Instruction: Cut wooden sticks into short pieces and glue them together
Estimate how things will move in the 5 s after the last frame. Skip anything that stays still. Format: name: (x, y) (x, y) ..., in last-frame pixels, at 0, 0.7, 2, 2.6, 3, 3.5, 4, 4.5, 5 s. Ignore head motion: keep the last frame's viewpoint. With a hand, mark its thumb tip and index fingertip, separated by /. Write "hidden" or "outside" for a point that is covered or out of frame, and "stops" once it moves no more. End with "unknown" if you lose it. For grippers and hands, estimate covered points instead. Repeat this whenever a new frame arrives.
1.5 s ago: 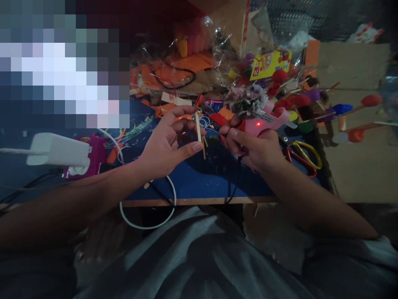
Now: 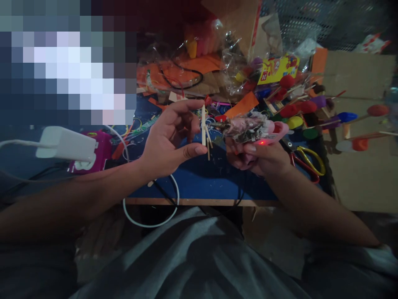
left hand: (212, 155)/(204, 108) (209, 152)/(203, 105) (205, 170)/(211, 113) (204, 166)/(208, 111) (206, 166)/(208, 110) (206, 172)/(207, 112) (206, 171)/(207, 112) (205, 171)/(208, 111) (207, 174)/(211, 110)
right hand: (241, 147)/(239, 145) (240, 147)/(239, 146) (246, 148)/(238, 141) (239, 145)/(237, 137) (239, 144)/(239, 134) (241, 144)/(241, 142) (241, 143)/(243, 141) (240, 143)/(239, 135) (239, 142)/(240, 136)

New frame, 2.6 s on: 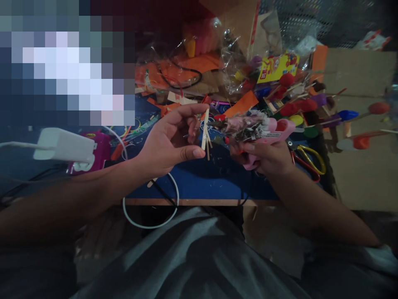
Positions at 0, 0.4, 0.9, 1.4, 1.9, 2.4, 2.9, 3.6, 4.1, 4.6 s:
left hand: (203, 166)/(207, 111) (205, 166)/(206, 110) (205, 172)/(205, 112) (205, 171)/(205, 112) (204, 171)/(206, 110) (206, 175)/(210, 110) (208, 166)/(210, 112) (208, 166)/(209, 111) (208, 165)/(210, 114) (206, 170)/(210, 111)

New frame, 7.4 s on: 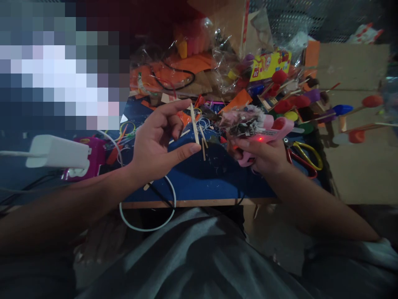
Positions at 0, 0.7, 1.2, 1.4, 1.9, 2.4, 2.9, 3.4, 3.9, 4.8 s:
pink hot glue gun: (257, 130) (248, 126) (241, 129) (240, 129) (244, 127) (242, 128) (239, 131) (241, 130) (254, 121) (219, 135)
short wooden stick: (195, 124) (203, 139) (206, 142) (206, 143) (205, 141) (204, 138) (205, 139) (204, 139) (203, 137) (167, 115)
left hand: (202, 149)/(192, 104) (205, 155)/(200, 122) (209, 160)/(204, 126) (209, 161)/(204, 127) (209, 159)/(204, 126) (208, 156)/(199, 121) (210, 159)/(199, 125) (208, 156)/(198, 120) (208, 155)/(199, 120) (188, 151)/(162, 93)
right hand: (238, 141)/(236, 146) (209, 146)/(225, 134) (205, 154)/(219, 135) (205, 154)/(218, 135) (208, 147)/(222, 133) (206, 153)/(222, 136) (202, 159)/(218, 140) (206, 157)/(219, 138) (221, 136)/(227, 130) (201, 163)/(201, 133)

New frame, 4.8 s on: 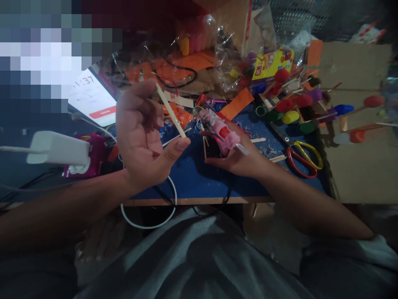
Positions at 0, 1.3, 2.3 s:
short wooden stick: (171, 111) (178, 116) (210, 144)
left hand: (192, 148)/(166, 89) (193, 164)/(168, 92) (213, 164)/(207, 127)
right hand: (202, 162)/(203, 131) (195, 156)/(205, 135) unknown

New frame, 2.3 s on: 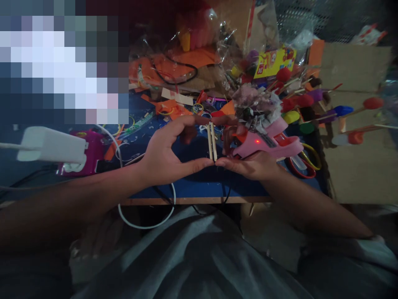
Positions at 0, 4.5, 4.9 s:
short wooden stick: (210, 143) (210, 142) (203, 131)
left hand: (213, 164)/(208, 125) (214, 165)/(209, 123) (205, 169)/(206, 109)

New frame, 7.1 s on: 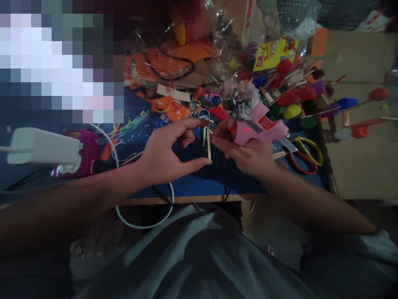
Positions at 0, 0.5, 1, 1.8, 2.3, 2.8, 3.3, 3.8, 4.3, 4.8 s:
pink hot glue gun: (250, 125) (258, 117) (248, 125) (252, 124) (250, 125) stops
left hand: (209, 161)/(208, 126) (209, 163)/(212, 126) (210, 163)/(208, 129) (210, 166)/(211, 130) (211, 165)/(210, 130) (213, 166)/(211, 131) (212, 167)/(212, 129) (211, 168)/(215, 129) (213, 172)/(209, 133) (215, 173)/(215, 131)
right hand: (205, 139)/(213, 141) (216, 128)/(224, 126) (207, 136)/(213, 140) (211, 131)/(219, 132) (207, 139)/(214, 135) (210, 135)/(216, 134) (206, 140)/(218, 132) (205, 142)/(221, 133) (207, 136)/(212, 139) (210, 133)/(217, 136)

